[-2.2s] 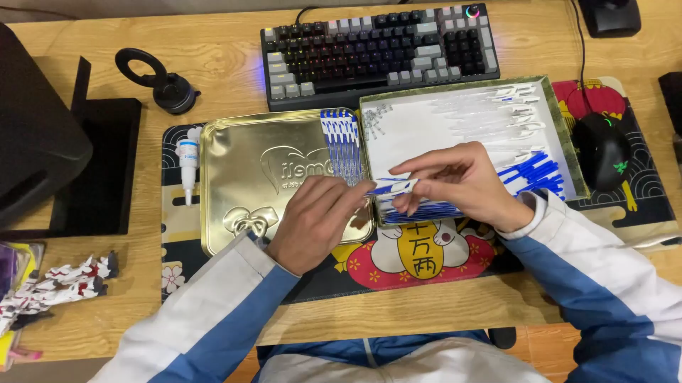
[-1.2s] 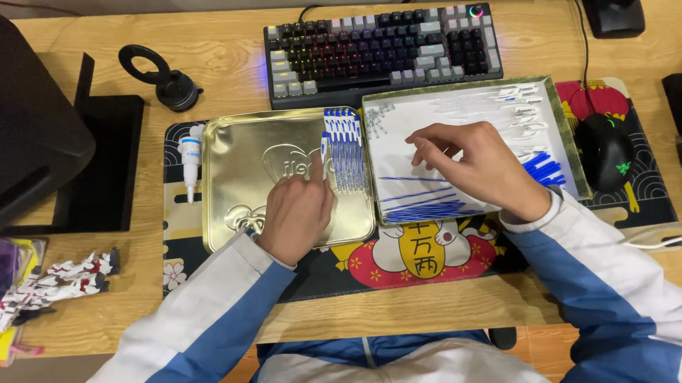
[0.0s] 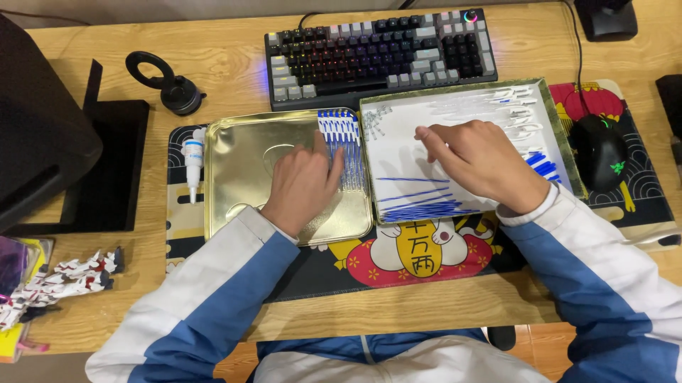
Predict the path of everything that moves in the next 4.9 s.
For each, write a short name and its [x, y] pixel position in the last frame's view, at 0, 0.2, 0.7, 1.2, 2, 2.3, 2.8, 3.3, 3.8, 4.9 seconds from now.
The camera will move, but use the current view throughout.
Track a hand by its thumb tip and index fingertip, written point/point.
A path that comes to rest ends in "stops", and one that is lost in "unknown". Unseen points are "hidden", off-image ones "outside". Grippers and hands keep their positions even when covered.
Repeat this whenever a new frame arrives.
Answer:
clear pen barrel with white and blue clip: hidden hidden hidden hidden [390, 190] [392, 174] [370, 149] [373, 146] stops
left hand: [342, 152]/[317, 138] [343, 149]/[318, 137] [335, 146]/[319, 120] [339, 161]/[339, 140] [372, 199]/[378, 185] [356, 186]/[361, 173] [340, 174]/[340, 164] stops
right hand: [423, 130]/[426, 156] [426, 148]/[429, 142] [467, 141]/[471, 138] [466, 137]/[474, 127] [375, 199]/[378, 190] [396, 143]/[389, 157] [392, 156]/[386, 153] [394, 148]/[395, 145] [408, 148]/[410, 149] [421, 121]/[412, 121]

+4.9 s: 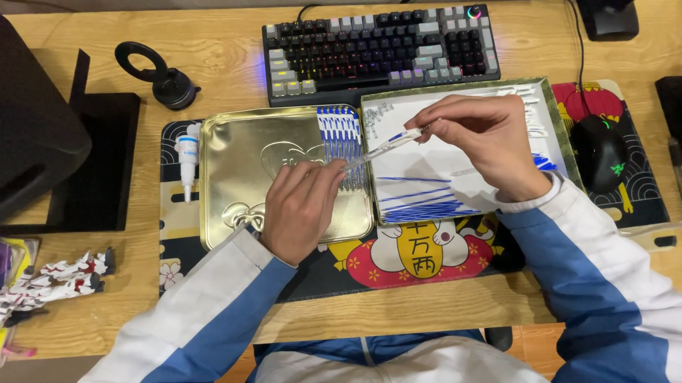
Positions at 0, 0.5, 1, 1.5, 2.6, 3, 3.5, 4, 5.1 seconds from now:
thin blue ink refill: hidden hidden hidden [415, 179] [418, 190] [477, 161] [491, 108] [462, 122] [376, 160]
right hand: [428, 122]/[419, 122] [423, 140]/[415, 132] [426, 143]/[418, 135] [398, 173]/[388, 149] [420, 197]/[413, 193] [464, 171]/[454, 165] [470, 115]/[448, 131] [443, 132]/[424, 142] [517, 198]/[516, 198]

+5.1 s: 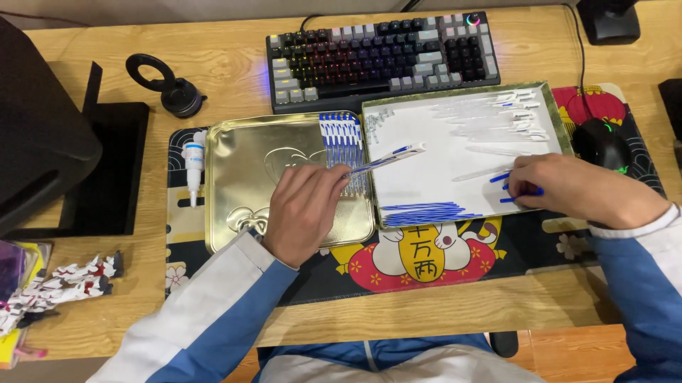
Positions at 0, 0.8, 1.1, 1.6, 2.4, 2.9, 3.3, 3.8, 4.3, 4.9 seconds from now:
clear pen barrel with white and blue clip: [385, 161] [388, 163] [386, 163] [385, 161] [388, 162] [386, 161] [388, 162] [392, 174] [389, 187] [391, 198]
blue plastic pen plunger: hidden [522, 195] [529, 202] [489, 174] [462, 141] [458, 135] [453, 143] [459, 158] [429, 187] [422, 199]
left hand: [346, 180]/[346, 170] [345, 180]/[347, 171] [344, 180]/[346, 170] [346, 180]/[346, 171] [347, 182]/[347, 171] [345, 179]/[347, 172] [346, 181]/[348, 172] [352, 192]/[357, 178] [352, 194]/[364, 182] [356, 200]/[368, 187]
right hand: [519, 202]/[518, 201] [521, 205]/[515, 200] [532, 208]/[511, 200] [488, 188]/[469, 164] [465, 138]/[451, 140] [462, 132]/[447, 135] [449, 144]/[437, 147] [460, 160]/[435, 159] [450, 183]/[399, 186] [425, 232]/[401, 189]

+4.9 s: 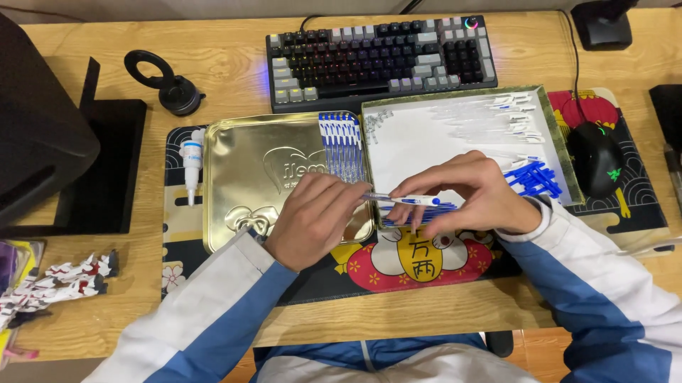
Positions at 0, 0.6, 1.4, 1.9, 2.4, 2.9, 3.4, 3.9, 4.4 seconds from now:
clear pen barrel with white and blue clip: [393, 199] [382, 193] [321, 172] [326, 175] [323, 170] [322, 162] [321, 159] [321, 152] [321, 150]
blue plastic pen plunger: [424, 200] [409, 175] hidden hidden hidden hidden hidden hidden hidden
left hand: [357, 201]/[369, 188] [373, 213]/[376, 177] [329, 183]/[311, 159] [327, 181]/[312, 159] [324, 177]/[316, 156] [330, 173]/[316, 149] [337, 173]/[320, 146] [333, 174]/[323, 144] [339, 169]/[323, 140]
right hand: [427, 233]/[403, 190] [381, 191]/[366, 183] [438, 128]/[398, 153] [418, 143]/[399, 154] [369, 210]/[360, 200] [373, 202]/[361, 192] [378, 194]/[367, 184] [392, 186]/[385, 174] [427, 162]/[422, 147]

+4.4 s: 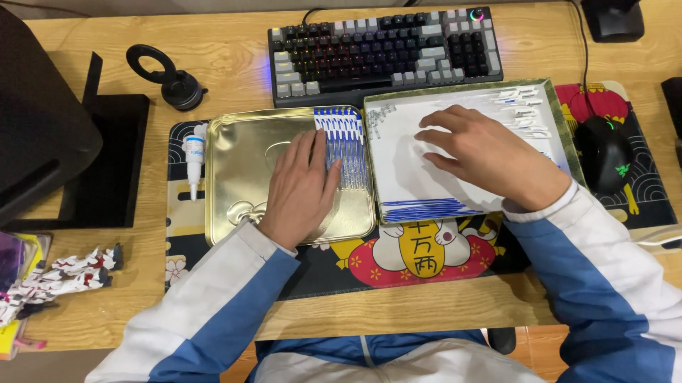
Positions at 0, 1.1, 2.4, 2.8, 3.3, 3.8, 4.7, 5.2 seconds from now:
clear pen barrel with white and blue clip: hidden hidden [393, 189] [403, 179] [402, 176] [400, 175] [388, 160] [386, 161]
left hand: [339, 163]/[324, 135] [329, 163]/[327, 140] [362, 195]/[374, 177] [361, 194]/[369, 179] [361, 194]/[371, 179] [360, 194]/[369, 179] [351, 183]/[356, 172] [350, 183]/[355, 171]
right hand: [428, 156]/[424, 142] [468, 137]/[469, 124] [383, 198]/[378, 187] [406, 133]/[388, 117] [385, 166]/[373, 144] [394, 158]/[391, 156] [430, 130]/[432, 127] [425, 140]/[430, 136]

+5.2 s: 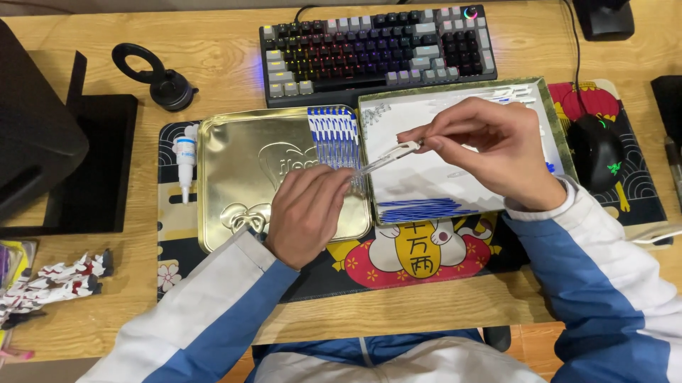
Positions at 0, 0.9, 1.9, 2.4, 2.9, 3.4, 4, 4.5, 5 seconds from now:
thin blue ink refill: hidden hidden hidden [417, 205] [496, 122] [493, 109] [375, 169] stops
right hand: [423, 142]/[428, 138] [406, 162]/[398, 157] [399, 211]/[405, 208] [408, 212]/[397, 215] [455, 136]/[441, 140] [453, 123]/[443, 130] [425, 190]/[408, 169] [516, 204]/[504, 193] [510, 200]/[513, 194]

